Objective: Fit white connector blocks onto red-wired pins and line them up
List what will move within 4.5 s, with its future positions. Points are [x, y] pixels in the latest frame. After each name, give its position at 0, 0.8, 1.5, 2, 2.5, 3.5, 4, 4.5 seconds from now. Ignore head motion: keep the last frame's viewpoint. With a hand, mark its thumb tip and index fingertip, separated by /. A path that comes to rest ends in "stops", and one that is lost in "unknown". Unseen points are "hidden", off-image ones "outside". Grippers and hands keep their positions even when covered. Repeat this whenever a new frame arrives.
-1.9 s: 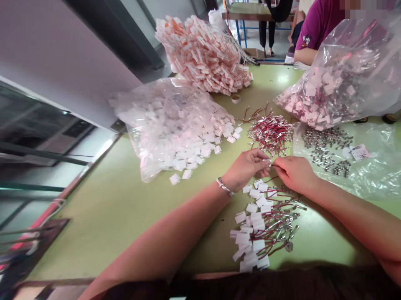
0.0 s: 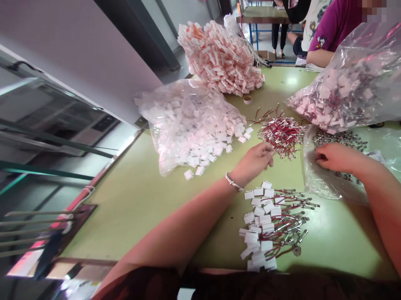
white connector block: hidden hidden hidden hidden [258, 144] [282, 167] [268, 184] [268, 184]
red wire with metal pin: [290, 174] [284, 157] [286, 157] [287, 155] [290, 156] [287, 166] hidden hidden
left hand: [274, 153]/[276, 155] [284, 160]/[283, 166] [277, 156]/[281, 158] [245, 139]/[250, 138] [262, 144]/[263, 132] [284, 167]/[284, 168] [234, 146]/[229, 149] [255, 149]/[255, 146]
right hand: [319, 160]/[321, 163] [291, 159]/[289, 162] [297, 158]/[296, 162] [289, 159]/[285, 158] [292, 158]/[290, 161] [288, 168]/[290, 176] [288, 170]/[290, 180] [323, 150]/[324, 152]

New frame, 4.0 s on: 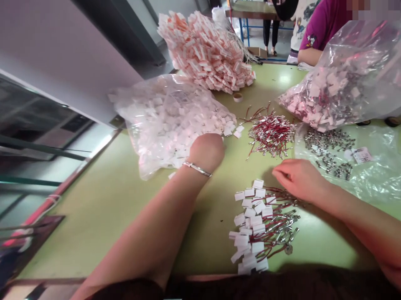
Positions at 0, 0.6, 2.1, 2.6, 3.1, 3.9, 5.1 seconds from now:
white connector block: hidden [245, 145] [264, 167] stops
left hand: [223, 146]/[219, 149] [245, 148]/[245, 146] [250, 140]/[254, 141] [272, 151]/[269, 155] [279, 158]/[279, 160] [276, 156]/[278, 158] [270, 158]/[273, 162]
right hand: [279, 169]/[282, 180] [314, 148]/[315, 150] [319, 147]/[319, 149] [313, 150]/[314, 153] [304, 146]/[303, 150] [283, 155]/[279, 157] [286, 160]/[279, 156]

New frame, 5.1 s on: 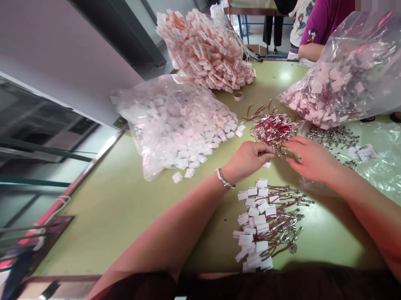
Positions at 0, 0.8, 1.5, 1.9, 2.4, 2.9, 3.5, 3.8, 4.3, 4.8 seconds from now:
white connector block: [267, 165] [267, 165] [265, 153] [273, 153] [278, 163] [260, 183] stops
red wire with metal pin: [279, 154] [285, 153] [283, 157] [281, 158] [282, 166] hidden hidden hidden hidden hidden
red wire with metal pin: hidden hidden hidden hidden hidden hidden hidden hidden [247, 150] [245, 135]
left hand: [272, 157]/[275, 161] [271, 162]/[274, 163] [270, 149]/[271, 148] [270, 150]/[274, 146] [280, 162]/[278, 160] [246, 138]/[245, 140] [235, 134]/[239, 132] [250, 143]/[246, 144] [241, 153]/[239, 152] [241, 137]/[245, 136]
right hand: [288, 159]/[281, 154] [288, 154]/[291, 160] [284, 158]/[288, 168] [282, 161]/[283, 170] [280, 167]/[286, 178] [278, 171]/[279, 182] [317, 144]/[317, 146] [317, 143]/[316, 144] [307, 150]/[306, 152] [305, 148]/[304, 147]

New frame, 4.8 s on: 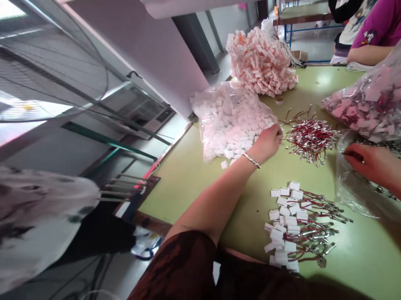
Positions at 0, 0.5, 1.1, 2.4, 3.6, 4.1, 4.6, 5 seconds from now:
red wire with metal pin: [284, 137] [317, 157] [316, 161] [311, 162] [319, 160] [319, 165] stops
left hand: [280, 139]/[283, 139] [313, 156]/[313, 163] [313, 161]/[312, 168] [279, 136]/[276, 144] [315, 162]/[315, 150] [320, 167]/[317, 163] [319, 167]/[317, 166] [320, 168]/[315, 167]
right hand: [346, 159]/[343, 158] [322, 160]/[319, 161] [321, 165]/[320, 169] [318, 166]/[315, 169] [325, 162]/[321, 165] [321, 167]/[318, 170] [316, 167]/[320, 172] [317, 168]/[318, 175]

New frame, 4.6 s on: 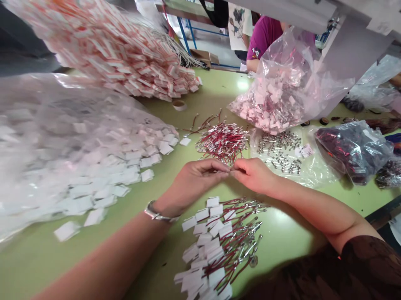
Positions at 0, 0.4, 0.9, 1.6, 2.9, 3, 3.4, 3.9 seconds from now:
white connector block: [224, 172] [224, 172] [211, 202] hidden hidden hidden hidden hidden
bunch of white connectors with red wires: [217, 247] [217, 247] [217, 247] [207, 241] [201, 234] [201, 230] [258, 164] [356, 68]
left hand: [230, 173]/[230, 173] [230, 174]/[228, 174] [211, 165]/[209, 174] [208, 183]/[206, 188] [178, 197]/[184, 196] [176, 198]/[182, 197] [178, 171]/[181, 181] [298, 97]/[303, 98]
right hand: [232, 173]/[237, 177] [233, 174]/[236, 180] [221, 199]/[222, 202] [228, 238]/[206, 225] [225, 227]/[203, 211] [226, 227]/[203, 210] [258, 190]/[258, 185] [354, 91]/[346, 81]

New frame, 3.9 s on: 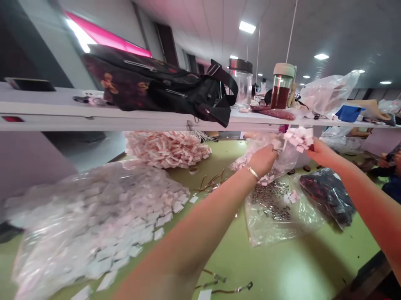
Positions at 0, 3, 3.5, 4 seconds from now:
right hand: [303, 151]/[298, 145] [275, 203]/[277, 202] [268, 200]/[268, 201] [255, 203]/[251, 202]

